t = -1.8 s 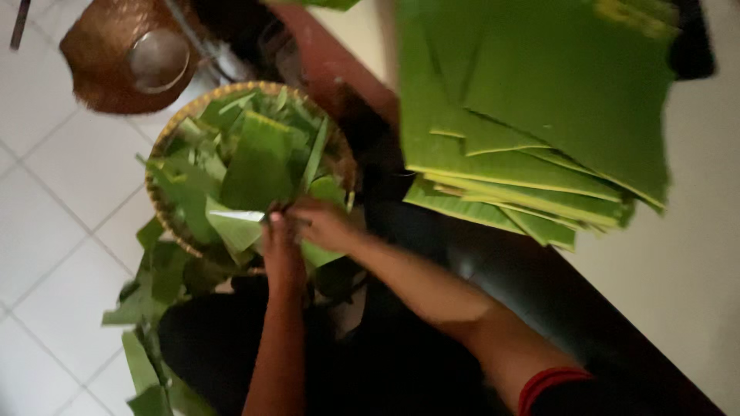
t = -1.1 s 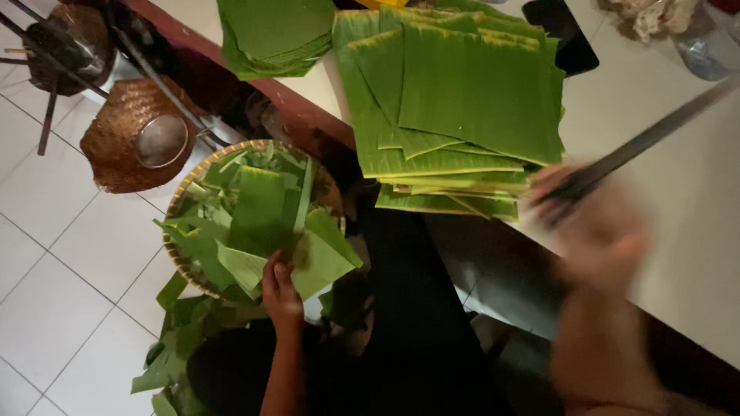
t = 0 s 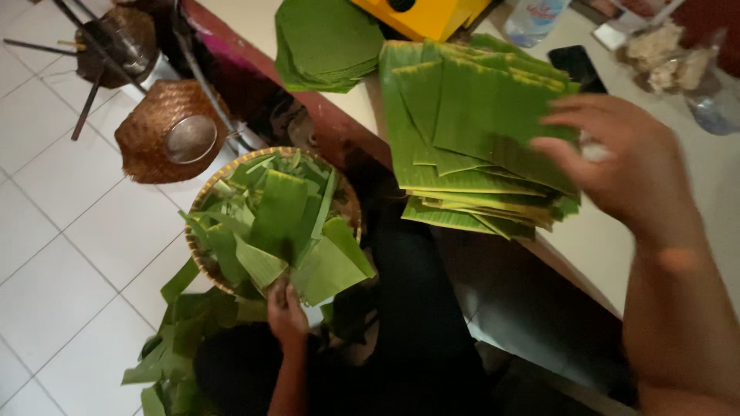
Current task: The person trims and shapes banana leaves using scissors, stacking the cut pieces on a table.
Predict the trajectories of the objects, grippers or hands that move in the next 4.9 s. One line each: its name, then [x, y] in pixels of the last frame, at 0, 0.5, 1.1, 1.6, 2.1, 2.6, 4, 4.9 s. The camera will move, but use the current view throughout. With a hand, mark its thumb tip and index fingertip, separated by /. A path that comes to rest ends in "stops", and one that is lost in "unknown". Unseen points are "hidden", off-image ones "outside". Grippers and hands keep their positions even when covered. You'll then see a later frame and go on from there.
stack of round-cut banana leaves: [327, 42] [303, 56] [284, 63] [268, 86] [266, 36] [266, 12] [448, 60] outside
left hand: [290, 286]/[284, 278] [271, 94]/[278, 97] [266, 110]/[267, 105] [231, 95]/[260, 101] [263, 66]/[239, 36] [248, 50]/[228, 10] [386, 29]/outside [344, 209]/[350, 196]
right hand: [533, 144]/[546, 121] [351, 95]/[312, 41] [337, 119]/[297, 68] [331, 145]/[278, 100] [301, 15]/outside [320, 43]/outside [490, 44]/[502, 0] outside

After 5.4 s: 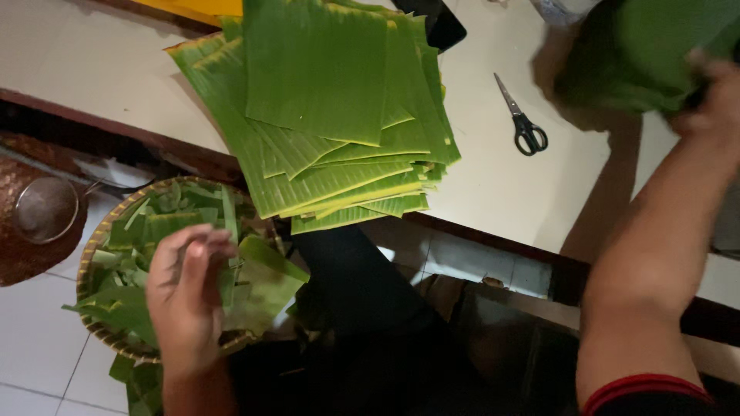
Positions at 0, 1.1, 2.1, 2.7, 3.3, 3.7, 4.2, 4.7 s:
stack of round-cut banana leaves: [647, 55] [483, 107] stops
bunch of rectangular banana leaf sheets: [318, 83] [318, 83] [295, 113] [157, 201] [231, 296] [232, 313] [200, 270] [166, 253]
left hand: [198, 246]/[205, 231] [267, 287]/[267, 274] [275, 262]/[271, 245] [201, 336]/[196, 267] [233, 331]/[236, 324] [221, 358]/[222, 349] [165, 339]/[150, 329] [152, 321]/[154, 318]
right hand: [674, 74]/[661, 82] [336, 180]/[289, 125] [347, 158]/[316, 142] [232, 172]/[235, 149] [270, 293]/[268, 289] [236, 273]/[241, 280] [204, 270]/[189, 257] [192, 254]/[186, 242]

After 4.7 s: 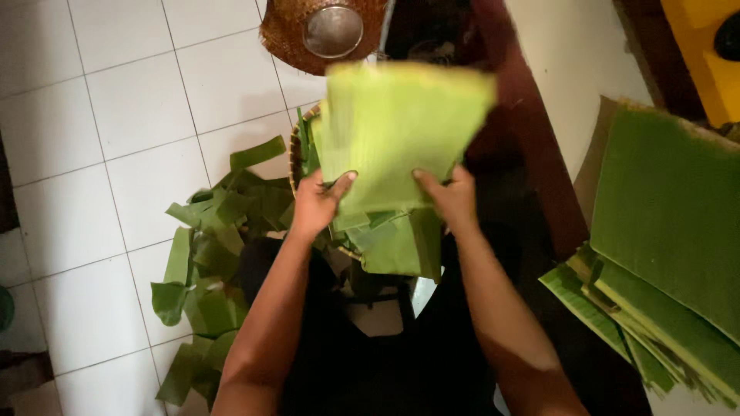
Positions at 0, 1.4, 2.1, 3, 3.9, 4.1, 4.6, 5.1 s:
black-handled scissors: hidden hidden hidden outside hidden hidden [580, 318] [498, 307]
bunch of rectangular banana leaf sheets: [395, 141] [338, 174] [358, 193] [370, 233] [353, 207] [346, 213] [372, 257] [379, 286]
left hand: [350, 179]/[348, 175] [366, 208]/[356, 185] [398, 264]/[397, 238] [373, 235]/[367, 205] [339, 210]/[327, 177] [347, 222]/[338, 191] [374, 276]/[369, 247] [383, 300]/[378, 273]
right hand: [419, 174]/[425, 160] [422, 240]/[441, 203] [433, 240]/[443, 225] outside unknown

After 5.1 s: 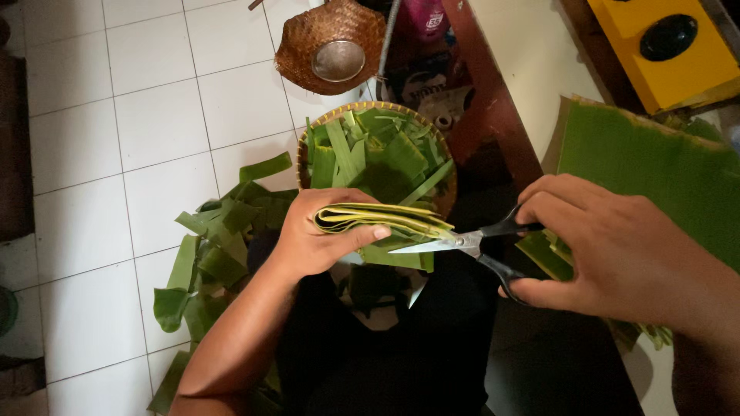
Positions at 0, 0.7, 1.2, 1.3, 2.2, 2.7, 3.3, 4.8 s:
black-handled scissors: [476, 243] [458, 233] [449, 230] [449, 226] [456, 221] [463, 220] [455, 226] [432, 202]
bunch of rectangular banana leaf sheets: [379, 222] [375, 218] [373, 217] [373, 217] [386, 222] [396, 226] [405, 222] [375, 194]
left hand: [383, 233]/[379, 213] [376, 231]/[374, 211] [374, 232]/[374, 209] [375, 233]/[373, 215] [386, 234]/[386, 220] [397, 234]/[398, 222] [404, 234]/[405, 214] [406, 303]/[422, 292]
right hand: [514, 293]/[531, 227] [503, 273]/[516, 228] [488, 264]/[501, 228] [485, 259]/[496, 221] [469, 246]/[479, 212] [467, 245]/[475, 212] [452, 238]/[444, 202] [419, 231]/[419, 215]

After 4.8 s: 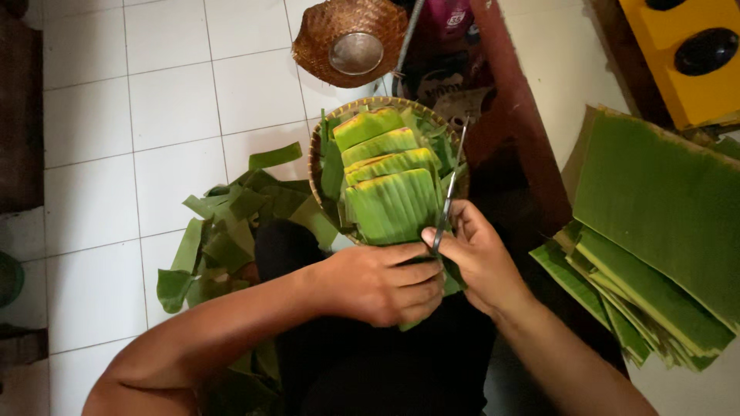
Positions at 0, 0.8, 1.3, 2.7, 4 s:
black-handled scissors: [447, 202] [440, 226] [491, 263] [463, 251] [438, 245]
bunch of rectangular banana leaf sheets: [391, 191] [372, 200] [384, 218] [386, 221] [398, 237]
left hand: [416, 302]/[432, 292] [381, 224]/[383, 209] [373, 244]/[379, 222] [373, 244]/[379, 223] [391, 253]/[403, 230]
right hand: [432, 230]/[433, 214] [439, 268]/[446, 239] [525, 319]/[531, 288] [492, 293]/[508, 270] [466, 284]/[474, 252]

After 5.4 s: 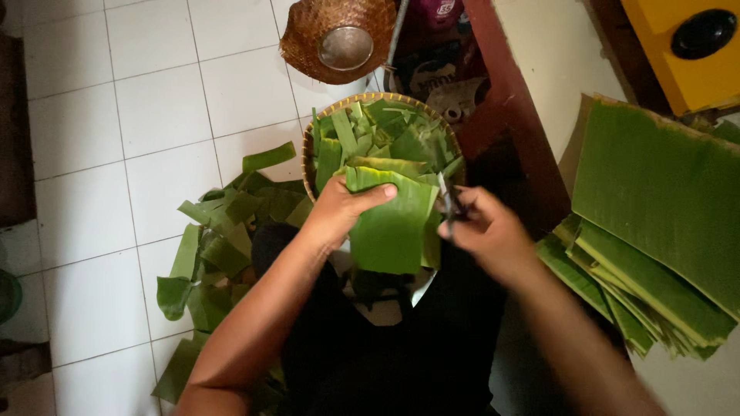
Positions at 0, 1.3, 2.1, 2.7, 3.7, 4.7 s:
black-handled scissors: [449, 203] [476, 252] [459, 243] [453, 244] [468, 182] [471, 209]
bunch of rectangular banana leaf sheets: [391, 220] [402, 243] [405, 252] [404, 255] [386, 222] [350, 166]
left hand: [391, 191]/[392, 179] [405, 246]/[411, 230] [409, 252]/[412, 237] [409, 257]/[416, 237] [390, 194]/[389, 184] [373, 204]/[364, 185]
right hand: [443, 224]/[446, 205] [503, 297]/[510, 277] [484, 282]/[497, 262] [486, 283]/[492, 255] [460, 219]/[456, 206] [458, 251]/[460, 228]

